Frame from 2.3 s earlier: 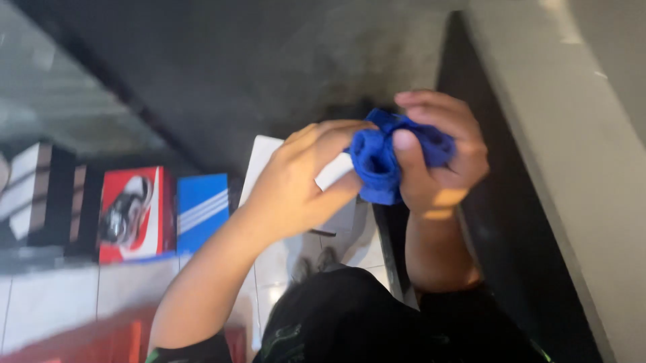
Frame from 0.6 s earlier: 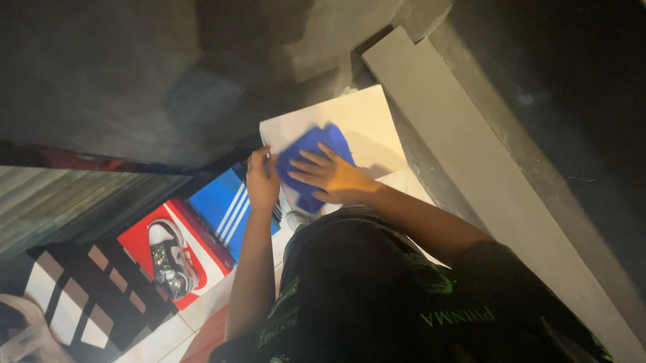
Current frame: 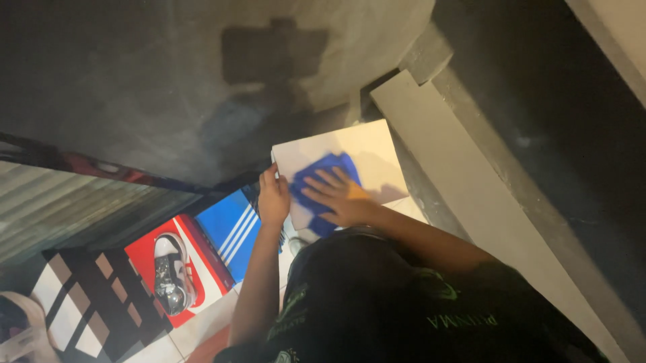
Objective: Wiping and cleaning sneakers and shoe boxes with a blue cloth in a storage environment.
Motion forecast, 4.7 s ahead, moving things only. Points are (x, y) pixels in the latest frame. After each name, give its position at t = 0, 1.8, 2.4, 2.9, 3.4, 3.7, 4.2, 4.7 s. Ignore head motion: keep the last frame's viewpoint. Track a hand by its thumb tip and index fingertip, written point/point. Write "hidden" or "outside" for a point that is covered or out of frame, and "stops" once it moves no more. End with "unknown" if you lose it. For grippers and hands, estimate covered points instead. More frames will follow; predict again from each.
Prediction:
blue cloth: (325, 192) (347, 180) (348, 177) (350, 157) (366, 133) (349, 181) (322, 171) (313, 159)
left hand: (280, 179)/(276, 166) (287, 174)/(280, 158) (288, 171)/(280, 155) (287, 170)/(281, 155) (287, 169)/(281, 153) (292, 167)/(285, 152) (287, 169)/(287, 154) (292, 180)/(293, 161)
right hand: (320, 209)/(307, 183) (344, 188)/(338, 160) (336, 188)/(331, 159) (343, 174)/(337, 145) (345, 149)/(346, 121) (339, 196)/(331, 169) (318, 188)/(306, 160) (306, 180)/(296, 151)

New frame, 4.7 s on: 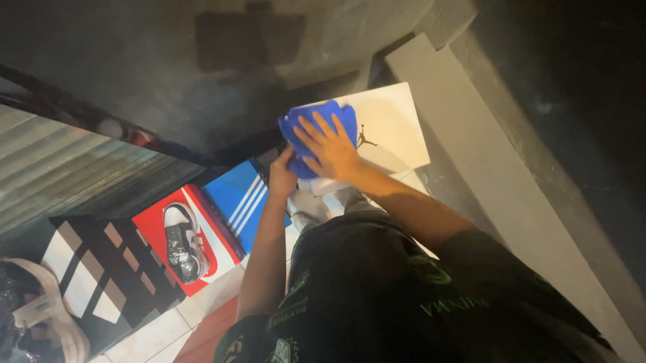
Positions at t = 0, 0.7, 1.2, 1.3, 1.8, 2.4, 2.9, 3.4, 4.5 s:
blue cloth: (317, 136) (332, 168) (318, 140) (331, 162) (335, 154) (360, 150) (374, 107) (366, 119) (308, 141)
left hand: (295, 158)/(296, 139) (301, 162)/(302, 140) (299, 163)/(302, 148) (298, 162)/(302, 147) (303, 148)/(298, 136) (308, 155)/(294, 138) (305, 158)/(291, 139) (302, 166)/(284, 149) (305, 169)/(283, 156)
right hand: (309, 158)/(299, 128) (328, 185)/(315, 157) (310, 163)/(300, 134) (320, 181)/(308, 153) (325, 172)/(320, 141) (352, 166)/(352, 137) (351, 126)/(352, 97) (349, 145)/(338, 116) (296, 153)/(286, 141)

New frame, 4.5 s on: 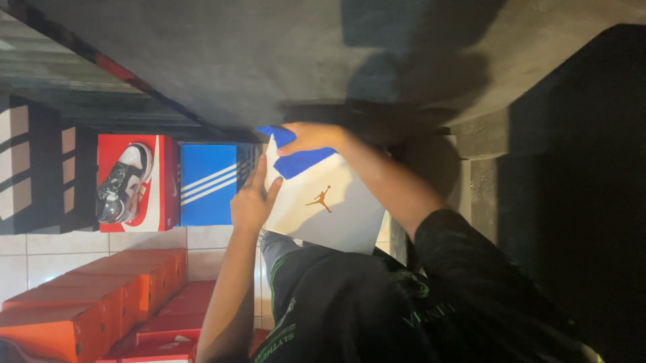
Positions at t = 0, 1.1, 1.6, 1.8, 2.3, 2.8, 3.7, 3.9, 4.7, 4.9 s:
blue cloth: (298, 153) (372, 169) (331, 161) (382, 173) (300, 152) (363, 164) (354, 155) (312, 193) (368, 204) (410, 181)
left hand: (282, 180)/(266, 156) (281, 179)/(264, 156) (281, 179)/(265, 156) (281, 178)/(264, 157) (283, 179)/(265, 157) (280, 176)/(262, 152) (268, 174)/(285, 158) (276, 170)/(288, 161) (288, 161)/(298, 157) (304, 180)/(301, 157)
right hand: (280, 162)/(277, 140) (346, 166)/(350, 150) (313, 162)/(311, 142) (358, 169)/(363, 159) (284, 154)/(287, 139) (339, 161)/(343, 153) (353, 157)/(358, 133) (307, 200)/(306, 172) (342, 203)/(350, 180) (383, 172)/(403, 152)

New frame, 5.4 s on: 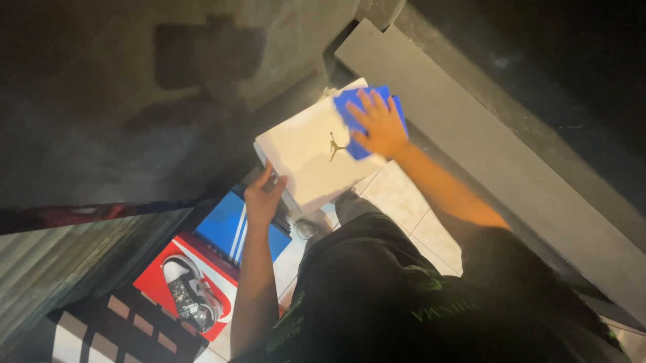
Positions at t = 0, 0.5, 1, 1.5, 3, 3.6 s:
blue cloth: (369, 121) (331, 171) (293, 141) (336, 127) (307, 164) (316, 140)
left hand: (285, 179)/(269, 164) (287, 180)/(271, 165) (272, 174)/(269, 163) (261, 174)/(272, 159) (251, 167)/(269, 161) (280, 177)/(268, 166)
right hand: (348, 134)/(341, 107) (322, 186)/(306, 163) (286, 159)/(270, 136) (315, 143)/(308, 116) (299, 178)/(283, 153) (309, 157)/(292, 135)

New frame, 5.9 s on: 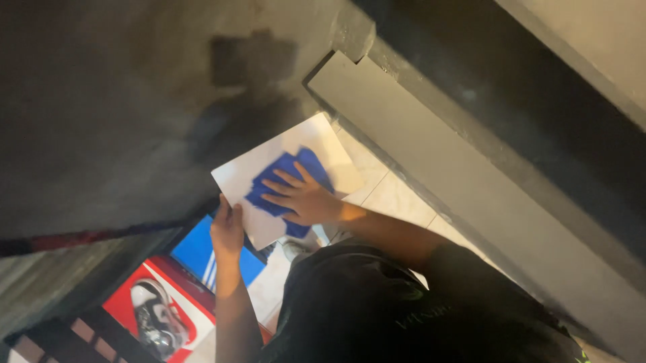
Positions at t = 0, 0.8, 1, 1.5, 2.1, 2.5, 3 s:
blue cloth: (291, 189) (312, 155) (330, 190) (317, 171) (313, 160) (330, 195) (333, 190)
left hand: (236, 204)/(224, 194) (236, 198)/(202, 209) (237, 197)/(202, 208) (238, 201)/(205, 212) stops
right hand: (287, 208)/(265, 192) (302, 146)/(310, 135) (315, 173)/(321, 167) (306, 153)/(314, 144) (303, 147)/(314, 138) (316, 174)/(321, 169) (317, 168)/(323, 161)

